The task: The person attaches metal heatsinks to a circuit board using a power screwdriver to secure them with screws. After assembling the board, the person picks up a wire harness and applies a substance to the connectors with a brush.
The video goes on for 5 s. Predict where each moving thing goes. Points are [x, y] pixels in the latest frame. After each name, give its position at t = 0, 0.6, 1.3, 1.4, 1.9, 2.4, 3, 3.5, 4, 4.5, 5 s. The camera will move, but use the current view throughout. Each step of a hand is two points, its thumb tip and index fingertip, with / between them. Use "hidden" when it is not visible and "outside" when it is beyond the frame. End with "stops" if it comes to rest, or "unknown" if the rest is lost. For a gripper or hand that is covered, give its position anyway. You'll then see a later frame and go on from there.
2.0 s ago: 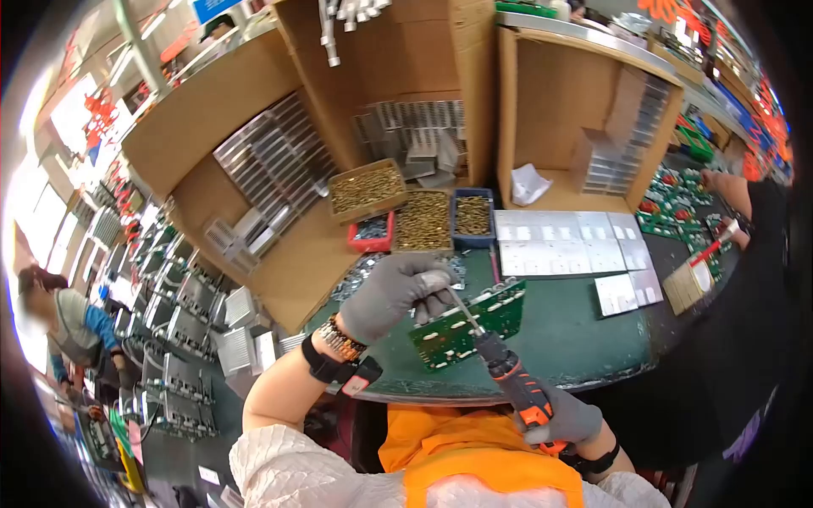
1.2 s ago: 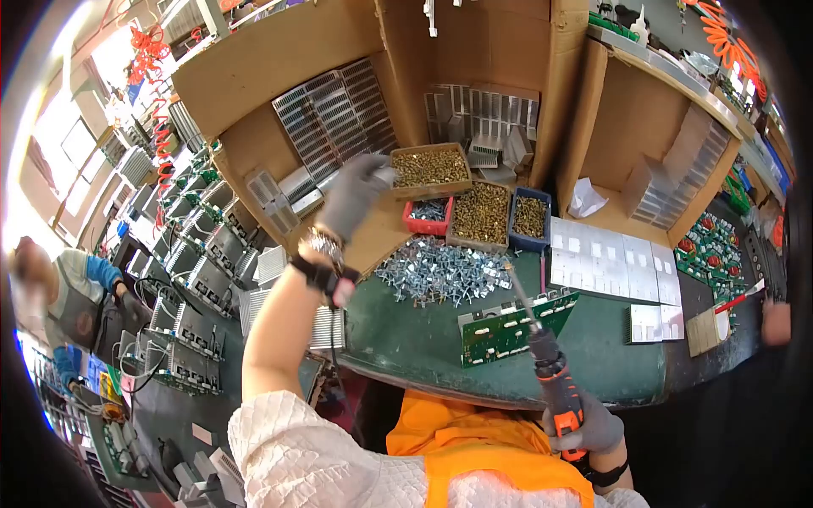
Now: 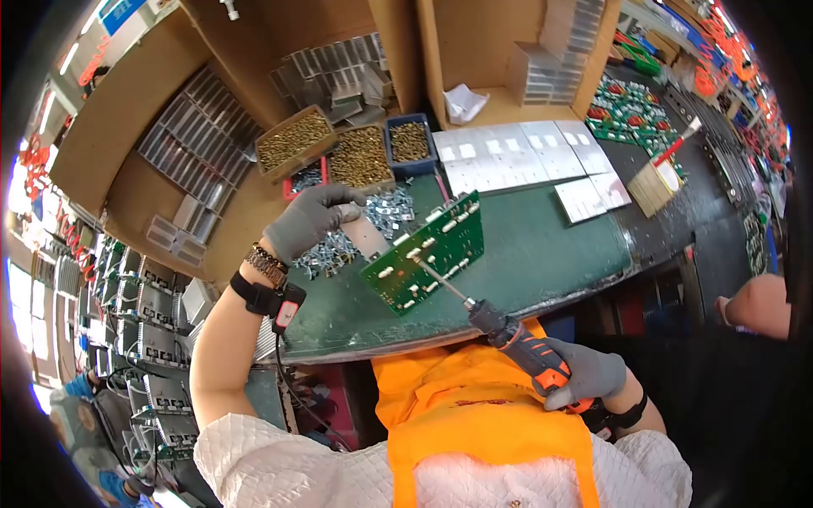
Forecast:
orange and black power screwdriver: [527, 352] [507, 362] stops
green circuit board: [427, 257] [427, 256] [451, 259] [436, 255] [445, 257] [428, 258] stops
brass screw: [415, 259] hidden hidden hidden hidden [403, 280] stops
left hand: [356, 208]/[363, 200] [378, 234]/[379, 238] [412, 240]/[412, 225] [388, 242]/[389, 224] [417, 248]/[416, 222] [393, 254]/[392, 262] [396, 255]/[384, 258] [395, 254]/[385, 261] [395, 254]/[394, 254] [396, 250]/[386, 260] [397, 252]/[387, 263]
right hand: [544, 409]/[529, 361] [519, 411]/[508, 379] [512, 410]/[503, 383] [509, 409]/[500, 382] [515, 411]/[501, 380] [517, 410]/[507, 373] [518, 410]/[511, 374] [520, 411]/[511, 373] [520, 412]/[511, 373] [524, 406]/[509, 369] [530, 414]/[518, 393]

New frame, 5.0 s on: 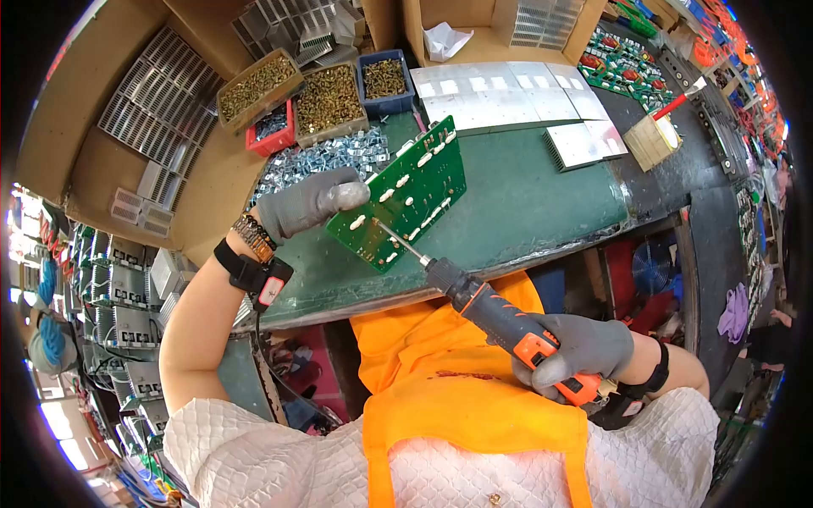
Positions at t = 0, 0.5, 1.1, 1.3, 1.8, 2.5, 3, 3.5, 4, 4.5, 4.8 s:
right hand: [532, 387]/[515, 358] [516, 393]/[517, 373] [526, 394]/[518, 364] [532, 390]/[525, 366] [531, 391]/[529, 368] [524, 397]/[520, 364] [523, 397]/[522, 366] [527, 398]/[519, 364] [532, 394]/[519, 360] [528, 393]/[515, 354] [527, 399]/[521, 370]

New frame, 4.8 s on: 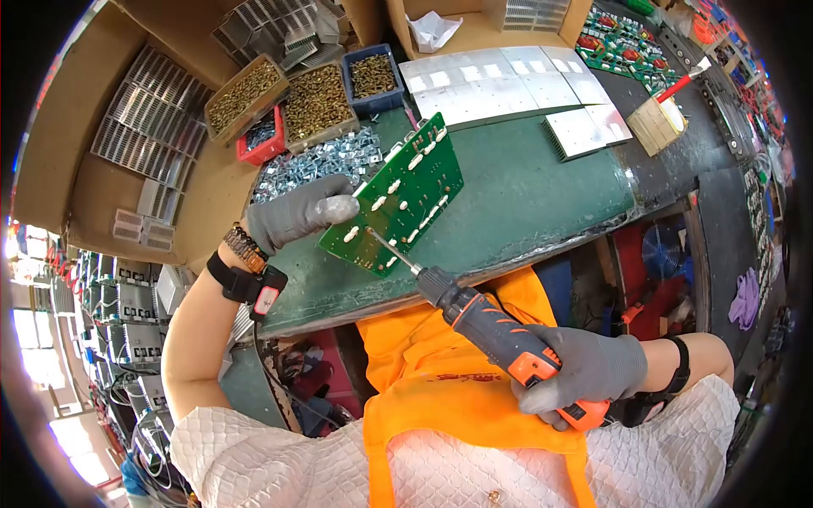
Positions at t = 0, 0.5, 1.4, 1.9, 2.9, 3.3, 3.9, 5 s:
orange and black power screwdriver: [497, 333] [494, 338] [570, 316] [596, 286] [550, 289] [546, 287] [559, 317] [533, 323]
green circuit board: [400, 196] [400, 195] [419, 199] [419, 199] [419, 199] [419, 199] [419, 199] [408, 203]
brass screw: hidden hidden hidden hidden hidden hidden [378, 228] [376, 265]
left hand: [361, 204]/[359, 213] [360, 207]/[356, 211] [334, 126]/[338, 120] [329, 108]/[323, 107] [389, 113]/[389, 165] [394, 148]/[387, 178] [366, 217]/[374, 220] [369, 229]/[369, 223]
right hand: [521, 415]/[519, 380] [518, 418]/[515, 382] [606, 380]/[567, 346] [611, 338]/[581, 314] [561, 369]/[543, 289] [578, 367]/[548, 281] [597, 387]/[552, 331] [559, 384]/[540, 329]

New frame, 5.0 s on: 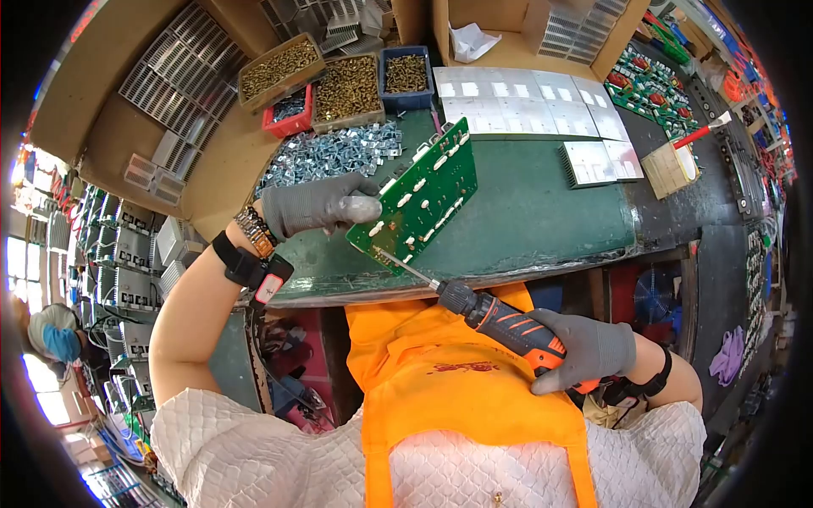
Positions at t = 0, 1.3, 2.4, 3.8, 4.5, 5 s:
orange and black power screwdriver: [518, 331] [487, 352] [493, 317] [477, 328] [561, 255] [512, 228]
green circuit board: [419, 198] [419, 197] [421, 186] [419, 188] [396, 198] [396, 198]
left hand: [379, 214]/[379, 211] [379, 206]/[378, 201] [374, 177]/[377, 169] [374, 177]/[368, 184] [356, 99]/[359, 93] [344, 57]/[347, 56]
right hand: [535, 393]/[524, 340] [506, 421]/[502, 390] [495, 390]/[499, 336] [479, 408]/[486, 368] [603, 304]/[546, 277] [546, 286]/[504, 262]

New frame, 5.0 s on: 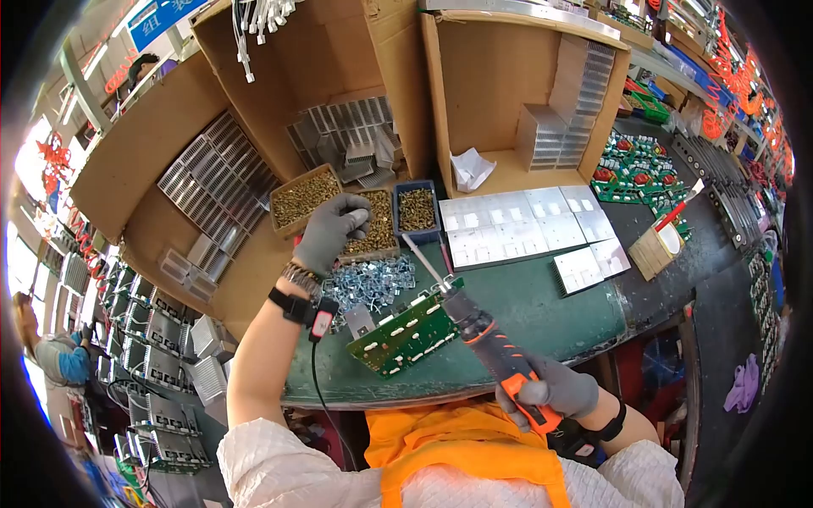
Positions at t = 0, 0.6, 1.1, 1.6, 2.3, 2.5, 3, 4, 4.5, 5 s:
orange and black power screwdriver: [498, 354] [483, 363] [494, 344] [531, 325] [527, 400] [517, 409] [508, 413] [506, 412] [510, 407] [516, 411]
brass screw: hidden [377, 263] [434, 229] [475, 205] [423, 321] [416, 334] [417, 332] [417, 334] [423, 323] [428, 329]
left hand: [366, 209]/[368, 205] [372, 252]/[376, 257] [391, 234]/[402, 221] [387, 164]/[386, 139] [372, 256]/[381, 244] [376, 274]/[388, 269] [415, 312]/[417, 308] [419, 312]/[416, 303] [418, 312]/[413, 305] [427, 314]/[419, 315]
right hand: [520, 395]/[495, 376] [489, 421]/[483, 360] [508, 400]/[485, 351] [532, 377]/[523, 329] [543, 452]/[524, 408] [529, 457]/[518, 415] [514, 456]/[508, 419] [515, 459]/[508, 421] [515, 453]/[510, 411] [523, 461]/[518, 420]

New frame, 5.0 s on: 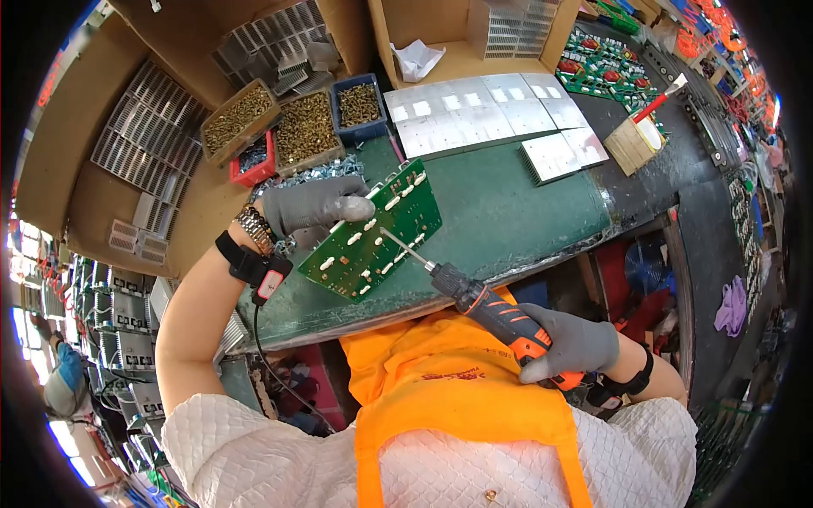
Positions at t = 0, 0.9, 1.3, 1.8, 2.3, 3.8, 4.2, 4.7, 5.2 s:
orange and black power screwdriver: [503, 320] [473, 246] [468, 245] [478, 248] [487, 248] [477, 258] [516, 277] [522, 320] [517, 314]
brass screw: hidden hidden hidden hidden hidden hidden [380, 151] [398, 226] [400, 214]
left hand: [375, 208]/[370, 215] [349, 158]/[363, 154] [347, 166]/[360, 157] [349, 169]/[356, 170] [352, 173]/[358, 171] [340, 166]/[353, 170] [343, 180]/[351, 178] [372, 192]/[367, 204] [384, 202]/[369, 208]
right hand: [521, 383]/[506, 330] [489, 305]/[466, 260] [479, 307]/[468, 259] [490, 317]/[477, 258] [501, 313]/[490, 261] [495, 328]/[485, 274] [530, 353]/[514, 281] [536, 376]/[520, 321] [533, 372]/[515, 324]

